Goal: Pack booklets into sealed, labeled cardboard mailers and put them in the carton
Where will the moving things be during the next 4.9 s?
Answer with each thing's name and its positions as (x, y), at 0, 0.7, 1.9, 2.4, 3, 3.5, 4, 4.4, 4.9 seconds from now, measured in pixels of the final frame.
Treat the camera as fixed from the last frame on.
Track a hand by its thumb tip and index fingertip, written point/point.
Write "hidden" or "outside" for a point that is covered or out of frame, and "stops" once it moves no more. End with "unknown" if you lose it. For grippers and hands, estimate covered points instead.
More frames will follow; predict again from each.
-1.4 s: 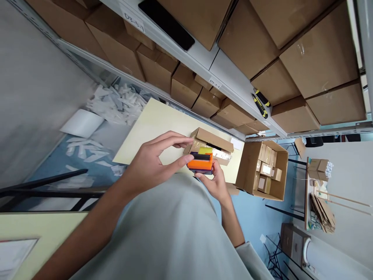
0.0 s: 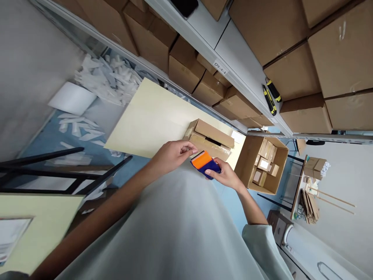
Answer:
orange and blue tape dispenser: (206, 164) (223, 150) (213, 142) (214, 145) (212, 144) (206, 143) (211, 146) (242, 159) (231, 155)
cardboard mailer box: (210, 140) (210, 140) (205, 139) (207, 140) (214, 143) (220, 145) stops
left hand: (199, 150)/(196, 153) (177, 127)/(175, 129) (190, 131)/(184, 128) (198, 131)/(197, 125) (197, 130)/(196, 126) (201, 130)/(195, 133) (203, 131)/(195, 132) (203, 131)/(195, 133) (200, 131)/(194, 134)
right hand: (204, 171)/(206, 167) (223, 155)/(225, 156) (209, 145)/(217, 147) (208, 148)/(216, 150) (209, 150)/(216, 151) (208, 145)/(209, 146) (217, 149)/(219, 147) (248, 163)/(248, 164) (233, 158)/(236, 158)

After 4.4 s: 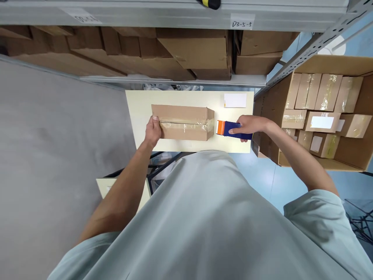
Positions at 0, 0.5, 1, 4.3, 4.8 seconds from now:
orange and blue tape dispenser: (233, 130) (227, 127) (230, 125) outside outside
cardboard mailer box: (183, 123) (182, 123) (184, 122) (186, 112) (178, 115)
left hand: (157, 114)/(162, 119) (155, 115)/(161, 120) (151, 117)/(152, 112) (162, 130)/(161, 119) (139, 117)/(137, 100)
right hand: (227, 136)/(240, 136) (221, 132)/(228, 131) (224, 130)/(233, 127) (201, 128)/(210, 119) (197, 120)/(212, 102)

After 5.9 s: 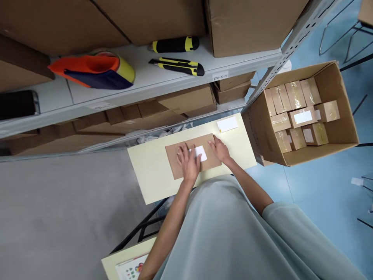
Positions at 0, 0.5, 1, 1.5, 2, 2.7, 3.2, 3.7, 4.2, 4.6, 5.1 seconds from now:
white shipping label: (227, 124) (227, 124) (227, 124) (228, 123) (239, 119) (240, 120) (246, 124) (254, 139) (250, 133) (189, 156) (168, 191)
left hand: (199, 154)/(192, 145) (212, 150)/(207, 140) (212, 150)/(207, 140) (225, 133)/(224, 122) (230, 130)/(232, 119) (232, 129)/(233, 121) (232, 129)/(232, 121) (234, 132)/(235, 123) (228, 153)/(228, 145) (174, 178)/(186, 176) (137, 196)/(150, 194)
right hand: (209, 141)/(212, 135) (222, 132)/(219, 131) (222, 131)/(219, 133) (226, 123)/(223, 124) (251, 118)/(248, 121) (251, 122)/(248, 124) (256, 128)/(253, 129) (266, 143)/(261, 145) (247, 144)/(245, 144) (182, 179)/(181, 178) (155, 194)/(170, 191)

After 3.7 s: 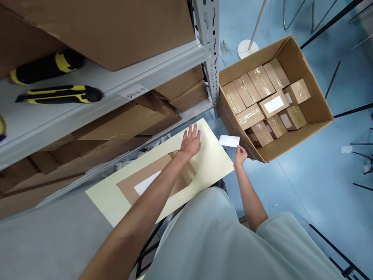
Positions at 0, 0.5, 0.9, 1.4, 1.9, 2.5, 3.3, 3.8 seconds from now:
white shipping label: (229, 141) (210, 144) (138, 194) (120, 242) (102, 239) (103, 228) (137, 239) (132, 247)
left hand: (200, 142)/(200, 131) (178, 182)/(184, 168) (88, 253)/(126, 229) outside/(80, 269) outside/(72, 274) outside outside outside
right hand: (240, 144)/(237, 147) (202, 163)/(203, 162) (126, 232)/(127, 228) (75, 275)/(106, 256) outside/(88, 269) (43, 279)/(94, 256) (100, 258)/(118, 246) (102, 276)/outside

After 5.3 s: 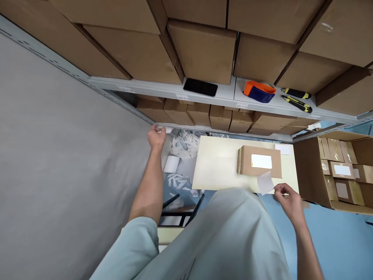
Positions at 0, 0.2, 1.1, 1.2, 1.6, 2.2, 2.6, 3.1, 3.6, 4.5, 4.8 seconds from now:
white shipping label: (265, 183) (268, 178) (273, 162) (273, 162) (280, 164) (286, 169) (287, 175) (278, 176) (265, 174) (270, 175) (282, 169)
right hand: (276, 190)/(276, 193) (278, 187)/(277, 188) (273, 179)/(272, 183) (275, 179)/(275, 181) (288, 167)/(285, 168) (293, 168)/(290, 170) (296, 169)/(294, 170) (288, 174)/(287, 175) (277, 183)/(275, 186) (284, 181)/(285, 183) (287, 177)/(288, 179)

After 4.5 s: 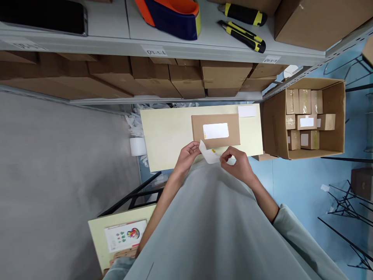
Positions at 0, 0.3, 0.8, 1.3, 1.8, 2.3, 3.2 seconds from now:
white shipping label: (210, 154) (223, 145) (219, 143) (215, 131) stops
left hand: (205, 147)/(202, 147) (211, 144)/(209, 139) (212, 142)/(210, 145) (204, 135)/(205, 136) (202, 133)/(204, 135) (205, 132)/(204, 135) (209, 133)/(205, 122)
right hand: (223, 160)/(223, 162) (228, 154)/(229, 156) (229, 146)/(231, 149) (228, 131)/(229, 135) (227, 131)/(228, 135) (226, 132)/(227, 135) (220, 134)/(219, 125)

